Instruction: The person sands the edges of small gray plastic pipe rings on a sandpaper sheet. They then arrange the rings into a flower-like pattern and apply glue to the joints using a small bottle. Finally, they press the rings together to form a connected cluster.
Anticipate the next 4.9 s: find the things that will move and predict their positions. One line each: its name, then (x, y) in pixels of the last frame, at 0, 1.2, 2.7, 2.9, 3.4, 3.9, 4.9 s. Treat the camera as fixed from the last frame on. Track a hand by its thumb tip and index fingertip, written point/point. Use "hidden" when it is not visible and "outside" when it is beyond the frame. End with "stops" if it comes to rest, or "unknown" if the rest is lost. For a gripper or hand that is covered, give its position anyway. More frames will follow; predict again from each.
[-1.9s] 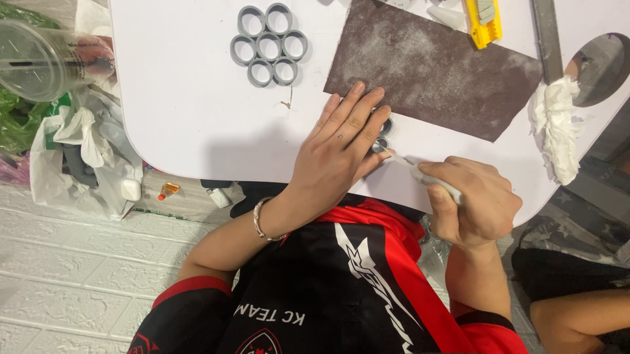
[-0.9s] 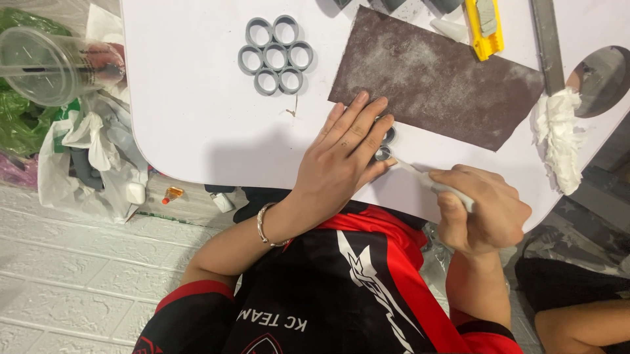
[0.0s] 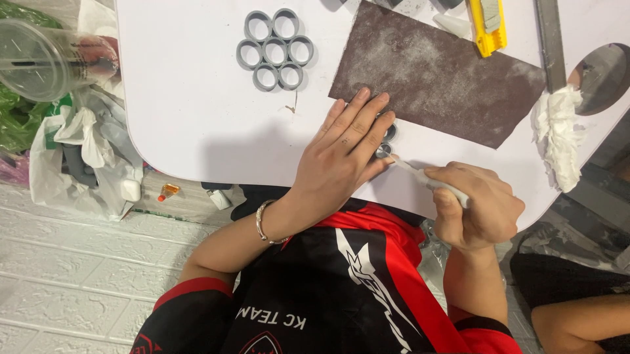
cluster of five gray pipe rings: (376, 139) (376, 138) (379, 139) (377, 140) (360, 140) (390, 173) (403, 171)
small white glue bottle with long nozzle: (443, 189) (442, 188) (511, 174) (511, 174) (519, 175) (531, 175) (539, 177)
left hand: (398, 155)/(392, 113) (396, 156)/(391, 114) (398, 154)/(394, 115) (397, 156)/(393, 117) (355, 153)/(363, 128) (378, 191)/(400, 144) (397, 177)/(407, 161)
right hand: (444, 187)/(437, 171) (446, 190)/(439, 172) (537, 173)/(505, 168) (539, 174)/(505, 168) (548, 172)/(510, 169) (562, 171)/(521, 168) (575, 173)/(532, 170)

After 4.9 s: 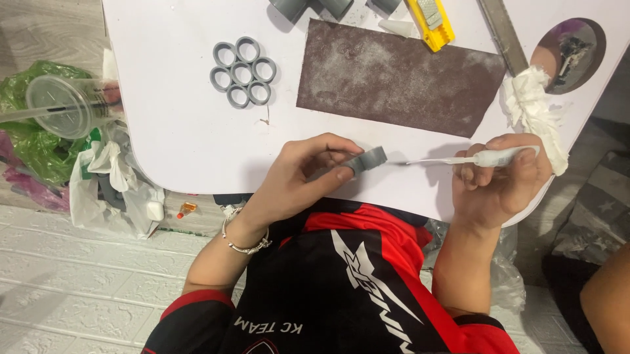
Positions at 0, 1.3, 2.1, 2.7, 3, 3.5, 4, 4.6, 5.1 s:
cluster of five gray pipe rings: (356, 163) (349, 151) (343, 150) (344, 153) (342, 155) (348, 153) (352, 146) (377, 155) (383, 168)
small white glue bottle with long nozzle: (498, 157) (483, 151) (458, 154) (526, 40) outside outside outside hidden hidden
left hand: (350, 169)/(359, 154) (353, 166)/(343, 133) (342, 169)/(349, 129) (346, 172)/(347, 134) (345, 174)/(344, 136) (351, 177)/(350, 131) (353, 170)/(353, 119) (373, 174)/(379, 137) (384, 185)/(388, 150)
right hand: (529, 149)/(493, 152) (499, 153)/(481, 147) (457, 160)/(461, 142) (504, 52)/(529, 26) outside outside outside (412, 175)/(420, 136) (407, 179)/(412, 149)

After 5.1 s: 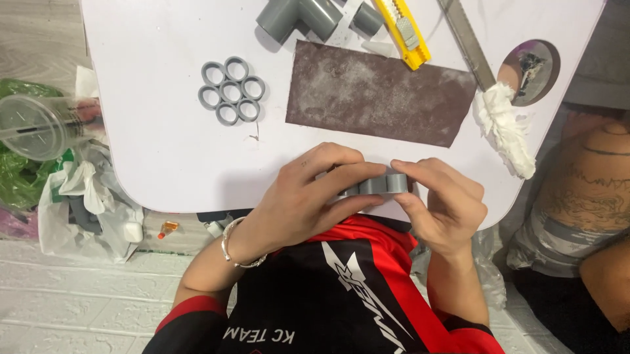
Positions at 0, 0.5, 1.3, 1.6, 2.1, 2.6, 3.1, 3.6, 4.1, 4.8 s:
cluster of five gray pipe rings: (375, 184) (372, 196) (374, 205) (374, 206) (366, 197) (367, 193) (367, 202) (365, 203) (366, 205) (384, 199)
left hand: (377, 200)/(380, 168) (366, 214)/(373, 189) (367, 222)/(374, 197) (368, 216)/(374, 200) (372, 217)/(379, 183) (369, 204)/(371, 174) (373, 206)/(370, 182) (368, 208)/(366, 183) (367, 206)/(373, 184) (381, 218)/(389, 186)
right hand: (397, 193)/(400, 165) (389, 208)/(397, 181) (386, 218)/(397, 194) (387, 220)/(397, 195) (390, 203)/(392, 182) (393, 197)/(394, 185) (394, 200)/(393, 200) (392, 201)/(390, 199) (393, 202)/(384, 199) (404, 209)/(388, 177)

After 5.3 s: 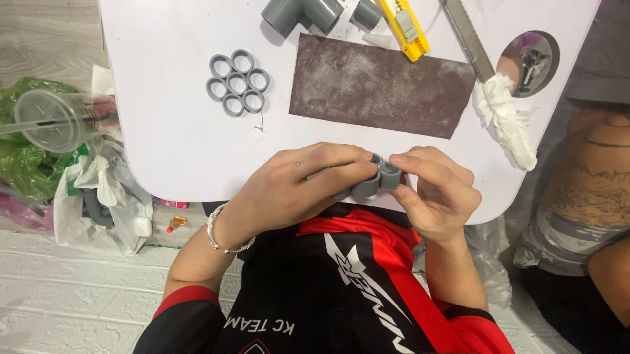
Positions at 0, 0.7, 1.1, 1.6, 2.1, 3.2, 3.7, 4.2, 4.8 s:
cluster of five gray pipe rings: (369, 178) (371, 168) (365, 162) (370, 154) (377, 152) (354, 96) (356, 103) (365, 99) (371, 98)
brown sandpaper sheet: (380, 88) (380, 88) (380, 88) (380, 88) (380, 88) (380, 88) (387, 90) (386, 99) (386, 101)
left hand: (355, 180)/(375, 169) (350, 179)/(364, 161) (344, 167)/(362, 144) (351, 171)/(358, 112) (355, 177)/(354, 117) (333, 103)/(343, 98) (331, 116)/(334, 83) (343, 127)/(337, 86) (371, 120)/(372, 62)
right hand: (395, 182)/(397, 154) (400, 172)/(404, 148) (397, 167)/(401, 144) (399, 175)/(400, 147) (402, 167)/(400, 142) (366, 107)/(373, 74) (345, 125)/(367, 87) (398, 102)/(432, 57) (492, 4)/outside

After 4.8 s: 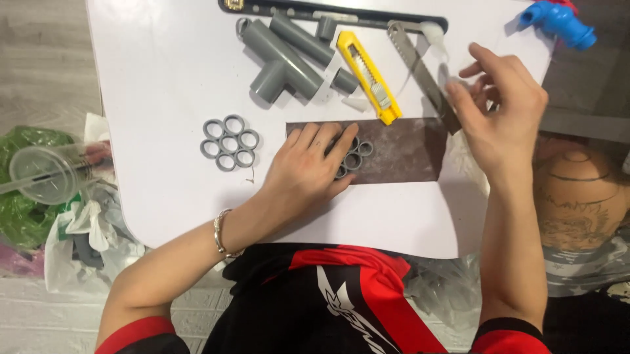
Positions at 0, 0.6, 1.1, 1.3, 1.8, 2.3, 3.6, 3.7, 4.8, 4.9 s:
cluster of five gray pipe rings: (352, 155) (336, 174) (344, 194) (345, 195) (355, 198) (356, 193) (355, 215) (354, 217) (348, 218) (348, 218)
small white glue bottle with long nozzle: (433, 33) (457, 26) (496, 186) (512, 206) (486, 243) (483, 238) (538, 222) (537, 220) (521, 203) (515, 203)
left hand: (354, 173)/(352, 127) (320, 173)/(368, 164) (318, 195)/(352, 179) (321, 200)/(353, 188) (332, 205)/(332, 223) (332, 200)/(362, 201) (346, 237)/(341, 215) (346, 241)/(336, 218) (347, 241)/(328, 224) (348, 240)/(329, 224)
right hand: (451, 80)/(464, 53) (457, 35)/(454, 28) (491, 193)/(503, 179) (517, 212)/(513, 199) (508, 276)/(503, 245) (498, 258)/(496, 240) (571, 234)/(549, 205) (570, 232)/(551, 203) (551, 209)/(527, 188) (544, 206)/(517, 194)

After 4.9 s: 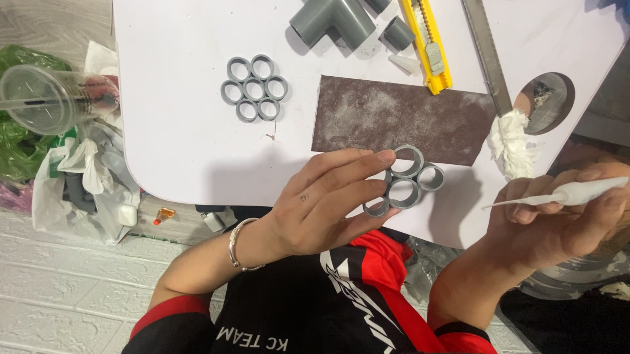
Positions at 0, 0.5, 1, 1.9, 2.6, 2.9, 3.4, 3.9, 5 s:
cluster of five gray pipe rings: (402, 180) (400, 181) (395, 183) (399, 163) (402, 164) (403, 164) (401, 161) (403, 162) (400, 138)
small white glue bottle with long nozzle: (582, 192) (574, 184) (561, 181) (516, 241) (515, 242) (512, 242) (519, 243) (517, 240) (571, 173)
left hand: (397, 206)/(381, 183) (401, 210)/(386, 176) (389, 204)/(384, 169) (385, 190)/(385, 138) (388, 192)/(388, 139) (388, 192)/(388, 139) (388, 186)/(389, 136) (391, 189)/(391, 137) (387, 161)/(397, 117)
right hand: (616, 199)/(584, 183) (605, 187)/(579, 178) (594, 189)/(568, 175) (504, 257)/(519, 249) (533, 265)/(515, 244) (528, 262)/(515, 245) (542, 276)/(522, 245) (540, 266)/(509, 245) (602, 185)/(592, 174)

